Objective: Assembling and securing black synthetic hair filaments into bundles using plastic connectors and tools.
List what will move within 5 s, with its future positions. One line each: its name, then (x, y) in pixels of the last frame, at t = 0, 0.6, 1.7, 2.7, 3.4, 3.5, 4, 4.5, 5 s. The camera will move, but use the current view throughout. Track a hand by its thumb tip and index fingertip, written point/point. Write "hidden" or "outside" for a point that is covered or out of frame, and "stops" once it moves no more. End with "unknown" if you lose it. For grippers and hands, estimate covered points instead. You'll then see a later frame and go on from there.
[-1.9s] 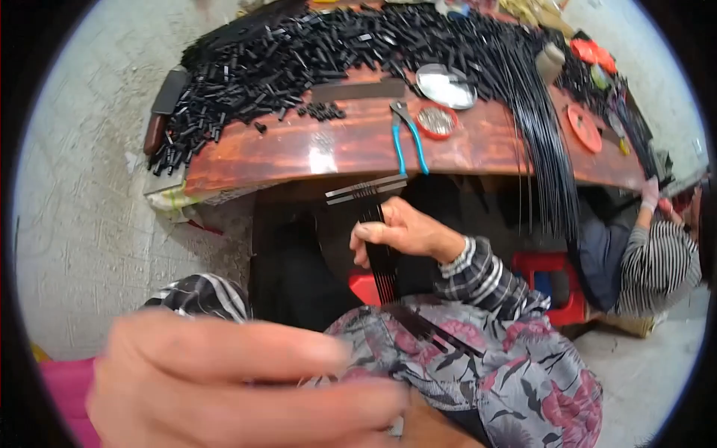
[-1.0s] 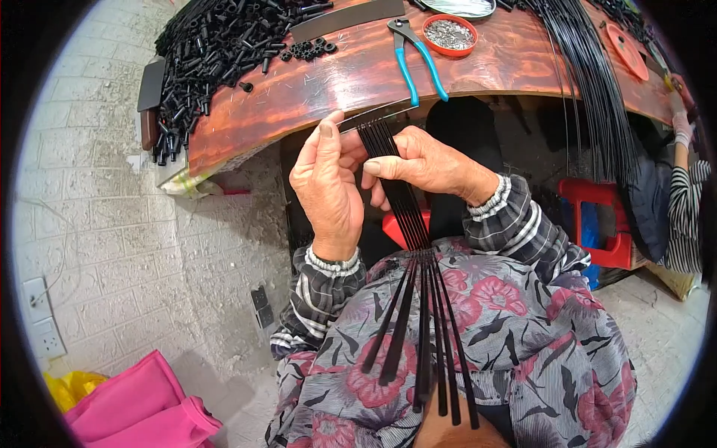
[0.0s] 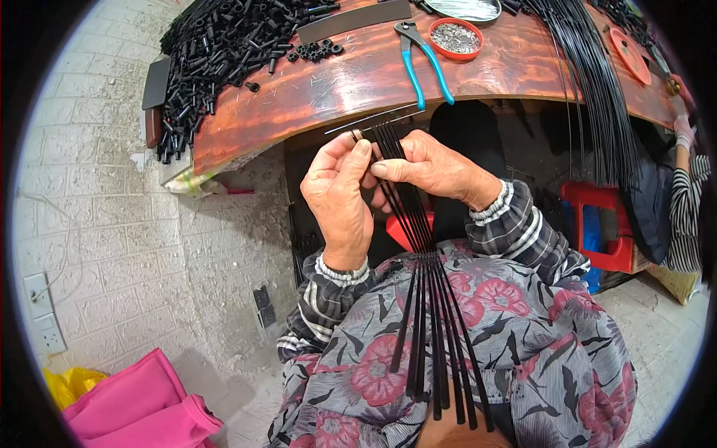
bundle of thin black ribs threaded on wires: (417, 228) (425, 228) (439, 229) (457, 235) (437, 230) (434, 231) (433, 197) (468, 187) (467, 173)
short black plastic notched cap: (252, 86) (252, 86) (252, 86) (252, 86) (276, 91) (273, 98) (374, 41) outside outside
long black plastic runner sleeve: hidden hidden hidden hidden hidden (259, 88) (303, 74) (358, 65) (358, 51)
left hand: (366, 152)/(367, 145) (362, 146)/(365, 144) (301, 122)/(297, 116) (258, 72)/(258, 80) (285, 90)/(275, 104) (282, 97)/(273, 109) (330, 86)/(327, 70) (383, 78)/(378, 54) (379, 68)/(376, 45)
right hand: (382, 176)/(383, 194) (394, 171)/(391, 190) (424, 180)/(418, 197) (448, 189)/(440, 203) (420, 189)/(413, 203) (414, 189)/(408, 205) (402, 151)/(400, 170) (433, 125)/(429, 150) (436, 116)/(430, 138)

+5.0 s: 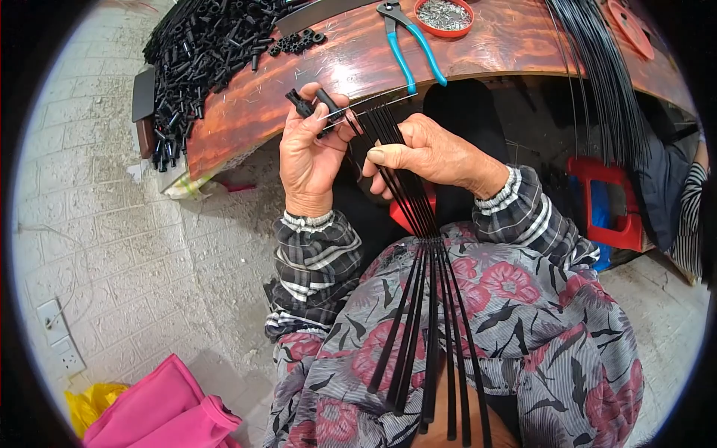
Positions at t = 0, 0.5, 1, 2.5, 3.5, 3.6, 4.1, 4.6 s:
short black plastic notched cap: (329, 104) (341, 98) (345, 92) (339, 79) (330, 74) (326, 71) (315, 83) (329, 80)
long black plastic runner sleeve: (304, 106) (308, 106) (309, 102) (305, 96) (298, 97) (295, 107) (288, 113) (285, 111)
left hand: (325, 121)/(322, 94) (334, 120)/(328, 93) (341, 117)/(332, 86) (339, 109)/(331, 79) (334, 113)/(324, 80) (332, 124)/(321, 84) (317, 117)/(318, 104) (308, 118)/(315, 102)
right hand: (382, 164)/(383, 183) (384, 162)/(386, 182) (383, 156)/(386, 178) (387, 153)/(389, 176) (378, 153)/(384, 178) (375, 154)/(381, 179) (359, 160)/(369, 178) (359, 158)/(366, 171)

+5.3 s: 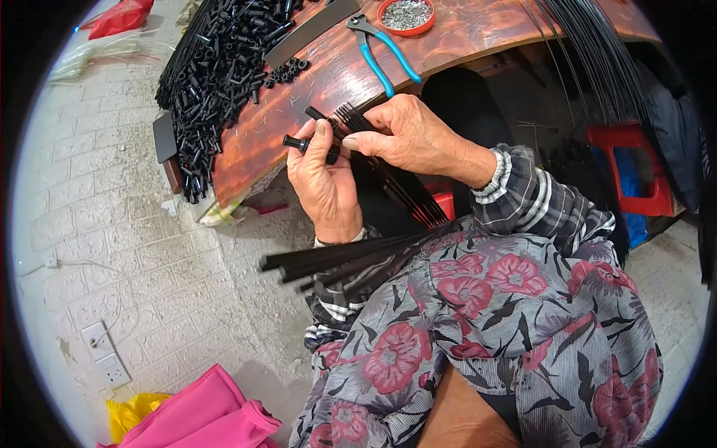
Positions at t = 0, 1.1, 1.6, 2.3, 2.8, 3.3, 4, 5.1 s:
short black plastic notched cap: (320, 119) (333, 119) (333, 122) (330, 131) (332, 131) (338, 132) (337, 129) (343, 124)
long black plastic runner sleeve: (301, 144) (311, 146) (313, 147) (311, 159) (315, 157) (317, 155) (316, 154) (324, 152)
left hand: (328, 133)/(320, 129) (335, 138)/(329, 128) (334, 140)/(327, 135) (329, 151)/(323, 149) (331, 148)/(325, 131) (338, 148)/(324, 120) (338, 144)/(323, 122) (347, 143)/(329, 119)
right hand: (362, 146)/(386, 154) (369, 151)/(385, 159) (367, 145)/(399, 161) (363, 156)/(396, 165) (370, 152)/(397, 162) (375, 153)/(407, 163) (374, 150)/(406, 161) (378, 142)/(359, 122)

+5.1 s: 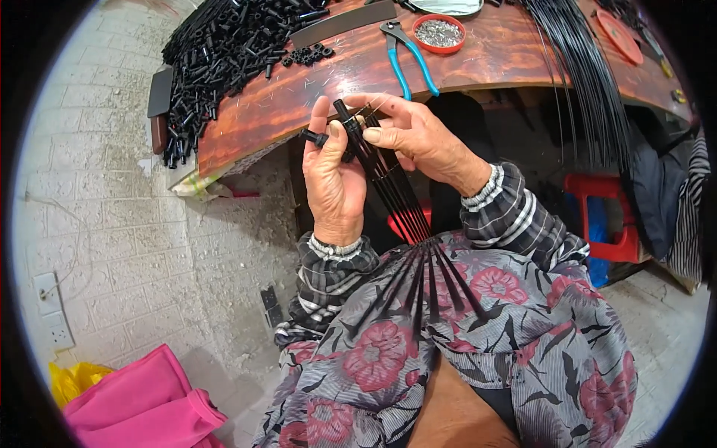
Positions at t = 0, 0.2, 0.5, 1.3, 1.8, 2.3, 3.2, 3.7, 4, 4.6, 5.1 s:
bundle of thin black ribs threaded on wires: (408, 216) (415, 217) (419, 219) (413, 216) (419, 214) stops
short black plastic notched cap: (345, 115) (363, 110) (370, 110) (366, 112) (373, 108) (371, 114) stops
long black plastic runner sleeve: (318, 139) (330, 133) (339, 142) (320, 77) (344, 74) (349, 81) (353, 82) (353, 86) stops
left hand: (344, 135)/(331, 107) (359, 130)/(343, 102) (376, 141)/(354, 103) (327, 69)/(342, 58) (366, 75)/(371, 64) (359, 88)/(365, 65) (362, 84)/(369, 66) (363, 95)/(370, 69) (367, 101)/(363, 59) (372, 131)/(373, 79) (385, 131)/(376, 78)
right hand: (377, 140)/(359, 118) (386, 143)/(366, 121) (396, 141)/(370, 121) (391, 143)/(371, 130) (396, 135)/(390, 137) (392, 137)/(384, 135) (393, 134)/(390, 138) (394, 137)/(391, 142) (395, 136)/(390, 138) (394, 136)/(384, 136) (396, 134)/(385, 133)

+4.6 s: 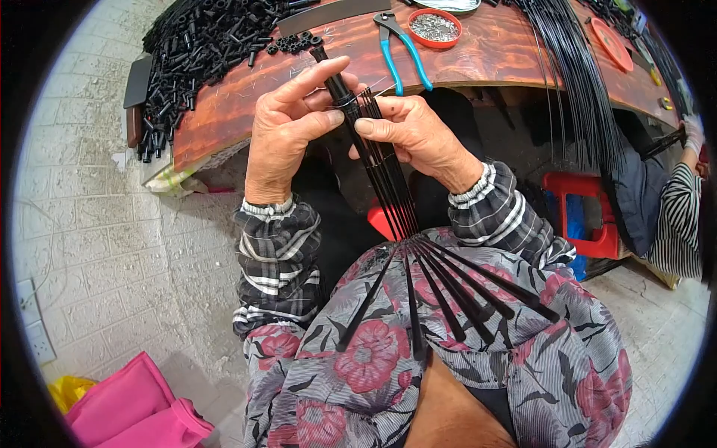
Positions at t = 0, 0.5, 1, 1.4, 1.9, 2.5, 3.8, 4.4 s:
bundle of thin black ribs threaded on wires: (398, 211) (399, 211) (398, 211) (400, 210) (404, 210) (404, 209) (402, 184) (387, 197)
short black plastic notched cap: (351, 112) (350, 108) (346, 108) (344, 110) (345, 113) (337, 128) (354, 106) (345, 113)
long black plastic runner sleeve: (334, 81) (335, 79) (332, 84) (328, 87) (327, 90) (312, 98) (336, 78) (321, 83)
left hand: (347, 124)/(350, 71) (361, 124)/(354, 70) (355, 125)/(350, 76) (354, 121)/(349, 76) (352, 139)/(340, 80) (327, 154)/(277, 97) (317, 249)/(295, 115) (343, 146)/(327, 131)
right hand: (370, 130)/(359, 130) (372, 128)/(360, 128) (368, 130)/(355, 126) (365, 134)/(352, 132) (366, 143)/(349, 132) (356, 155)/(334, 139) (367, 138)/(349, 127) (366, 159)/(343, 119)

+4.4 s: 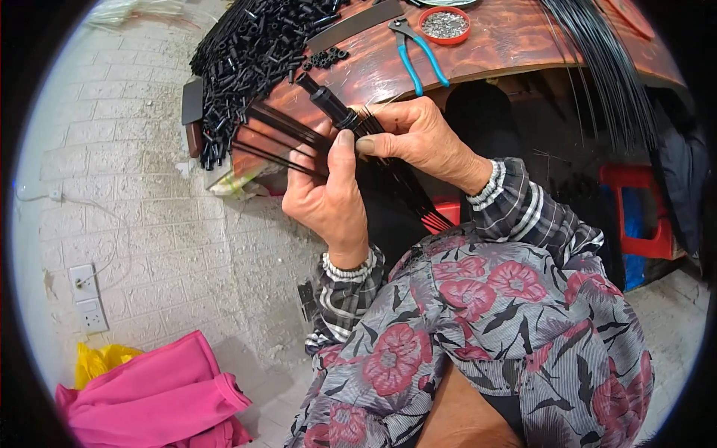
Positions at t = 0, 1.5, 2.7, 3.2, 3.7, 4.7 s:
bundle of thin black ribs threaded on wires: (392, 185) (370, 180) (375, 175) (353, 172) (337, 178) (340, 175)
short black plastic notched cap: (350, 120) (338, 130) (329, 122) (309, 126) (296, 137) (307, 141)
long black plastic runner sleeve: (326, 100) (310, 110) (299, 105) (281, 113) (270, 123) (282, 127)
left hand: (349, 146)/(336, 136) (328, 142)/(322, 128) (319, 125)/(324, 120) (291, 133)/(303, 121) (270, 142)/(297, 126) (286, 146)/(308, 133)
right hand: (371, 154)/(353, 125) (354, 161)/(382, 160) (347, 149)/(364, 155) (327, 153)/(351, 158) (310, 156)/(336, 162) (321, 158)/(350, 164)

